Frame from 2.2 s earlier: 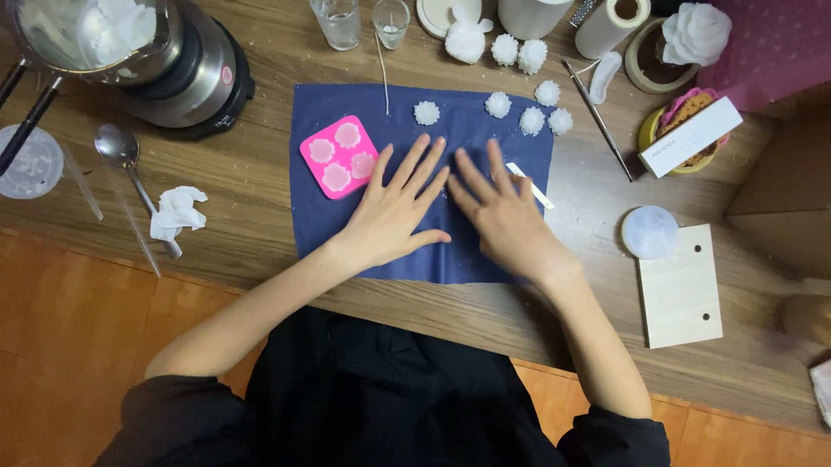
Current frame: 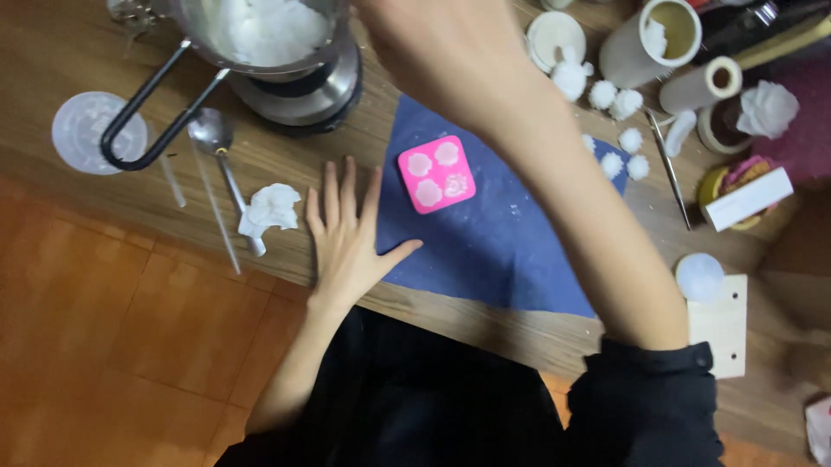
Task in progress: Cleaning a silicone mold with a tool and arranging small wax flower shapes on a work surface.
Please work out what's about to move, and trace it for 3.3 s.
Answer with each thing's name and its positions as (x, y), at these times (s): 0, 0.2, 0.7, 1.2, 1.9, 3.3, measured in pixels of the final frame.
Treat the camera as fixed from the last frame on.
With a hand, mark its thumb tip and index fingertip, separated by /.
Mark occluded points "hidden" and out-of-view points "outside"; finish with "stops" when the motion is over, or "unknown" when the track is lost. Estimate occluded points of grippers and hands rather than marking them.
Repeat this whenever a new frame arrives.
small white wax flower: (586, 145) (586, 145) (586, 145) (586, 145) (586, 145) (563, 189)
left hand: (421, 246)/(378, 169) (420, 244)/(405, 188) (459, 265)/(467, 240) (455, 252)/(458, 237) (507, 231)/(526, 221) (580, 188)/(581, 175)
right hand: (403, 40)/(407, 39) (493, 139)/(517, 151) (510, 204)/(518, 200) (460, 39)/(476, 41) (578, 169)/(573, 160) (607, 219)/(616, 216)

